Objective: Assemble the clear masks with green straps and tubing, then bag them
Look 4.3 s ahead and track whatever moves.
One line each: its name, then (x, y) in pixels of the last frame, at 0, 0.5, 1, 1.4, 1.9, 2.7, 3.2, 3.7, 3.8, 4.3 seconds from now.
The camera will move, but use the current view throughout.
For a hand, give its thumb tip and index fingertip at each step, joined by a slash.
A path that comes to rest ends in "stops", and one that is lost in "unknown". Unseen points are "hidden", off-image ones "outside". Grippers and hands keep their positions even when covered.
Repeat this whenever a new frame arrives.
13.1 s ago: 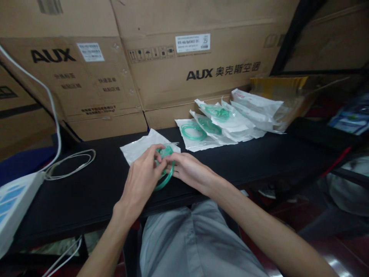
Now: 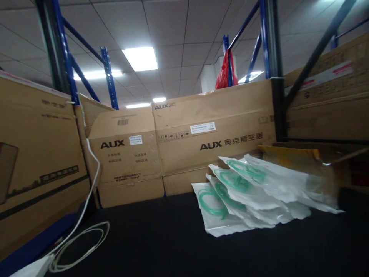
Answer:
white and clear plastic bag: (218, 210) (218, 210) (214, 208) (194, 220) (185, 236) (191, 265) (200, 276) (173, 248) (170, 246) (166, 228)
coiled green tubing: (213, 204) (213, 204) (210, 202) (190, 216) (178, 228) (184, 252) outside outside outside outside
small clear mask: hidden hidden hidden (203, 207) (190, 219) (193, 232) (205, 250) (214, 260) (214, 258) (222, 248)

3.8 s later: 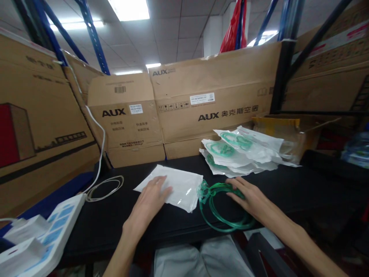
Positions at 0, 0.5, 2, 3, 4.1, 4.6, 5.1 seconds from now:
white and clear plastic bag: (173, 187) (169, 179) (186, 163) stops
coiled green tubing: (227, 209) (229, 207) (196, 209) (183, 200) (184, 209) (183, 216) (182, 216)
small clear mask: (204, 192) (210, 187) (183, 193) (179, 173) (191, 190) (192, 193) (191, 189)
green elastic strap: hidden hidden hidden (187, 177) (193, 197) (195, 199) (198, 202)
left hand: (170, 188)/(168, 179) (190, 182)/(181, 170) (199, 164)/(195, 160) (171, 179)/(168, 183) (183, 184)/(185, 182) (181, 184)/(185, 185) (179, 187)/(182, 191)
right hand: (229, 192)/(225, 184) (229, 188)/(228, 188) (201, 187)/(199, 186) (189, 188)/(191, 192) (188, 185)/(185, 187) (186, 183)/(186, 194) (186, 191)/(183, 189)

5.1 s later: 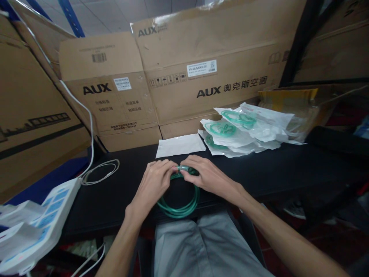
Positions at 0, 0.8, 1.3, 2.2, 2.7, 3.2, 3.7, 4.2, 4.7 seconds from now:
coiled green tubing: (178, 195) (180, 195) (180, 196) (179, 196) (180, 195) (181, 195) (149, 177) (136, 162) (144, 150)
small clear mask: (187, 170) (194, 175) (189, 170) (191, 172) (198, 168) (208, 162) (208, 163) (205, 166) (198, 169)
green elastic strap: (195, 183) (202, 188) (207, 194) (219, 207) (212, 193) (218, 183) (219, 182) (217, 186) (211, 189)
left hand: (174, 168)/(178, 172) (178, 166)/(181, 167) (177, 167)/(181, 170) (177, 169)/(181, 170) (178, 171)/(180, 162) (166, 182)/(169, 178) (161, 180)/(158, 177) (131, 171)/(137, 168) (141, 156)/(143, 149)
right hand: (182, 172)/(178, 171) (186, 164)/(186, 174) (185, 171)/(185, 171) (186, 171)/(189, 176) (193, 158)/(197, 170) (202, 150)/(204, 163) (201, 150)/(203, 162) (198, 153)/(199, 165) (191, 157)/(192, 169)

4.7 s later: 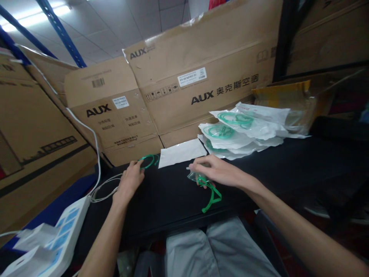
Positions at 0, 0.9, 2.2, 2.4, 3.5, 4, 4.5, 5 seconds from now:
small clear mask: (198, 177) (188, 173) (185, 176) (186, 177) (187, 188) (191, 192) (198, 180) (193, 173)
green elastic strap: (212, 196) (192, 200) (174, 169) (176, 173) (175, 200) (174, 204) (173, 198) (173, 191)
left hand: (144, 168)/(146, 160) (183, 174)/(179, 168) (178, 176)/(177, 181) (181, 180)/(181, 185) (185, 185)/(181, 191) (180, 186)/(175, 192) (162, 177)/(158, 181) (183, 181)/(180, 184)
right hand: (189, 166)/(192, 177) (182, 162)/(183, 169) (177, 178)/(177, 178) (174, 180)/(176, 175) (180, 179)/(183, 182) (186, 184)/(187, 187) (194, 173)/(193, 176) (191, 178)/(186, 173)

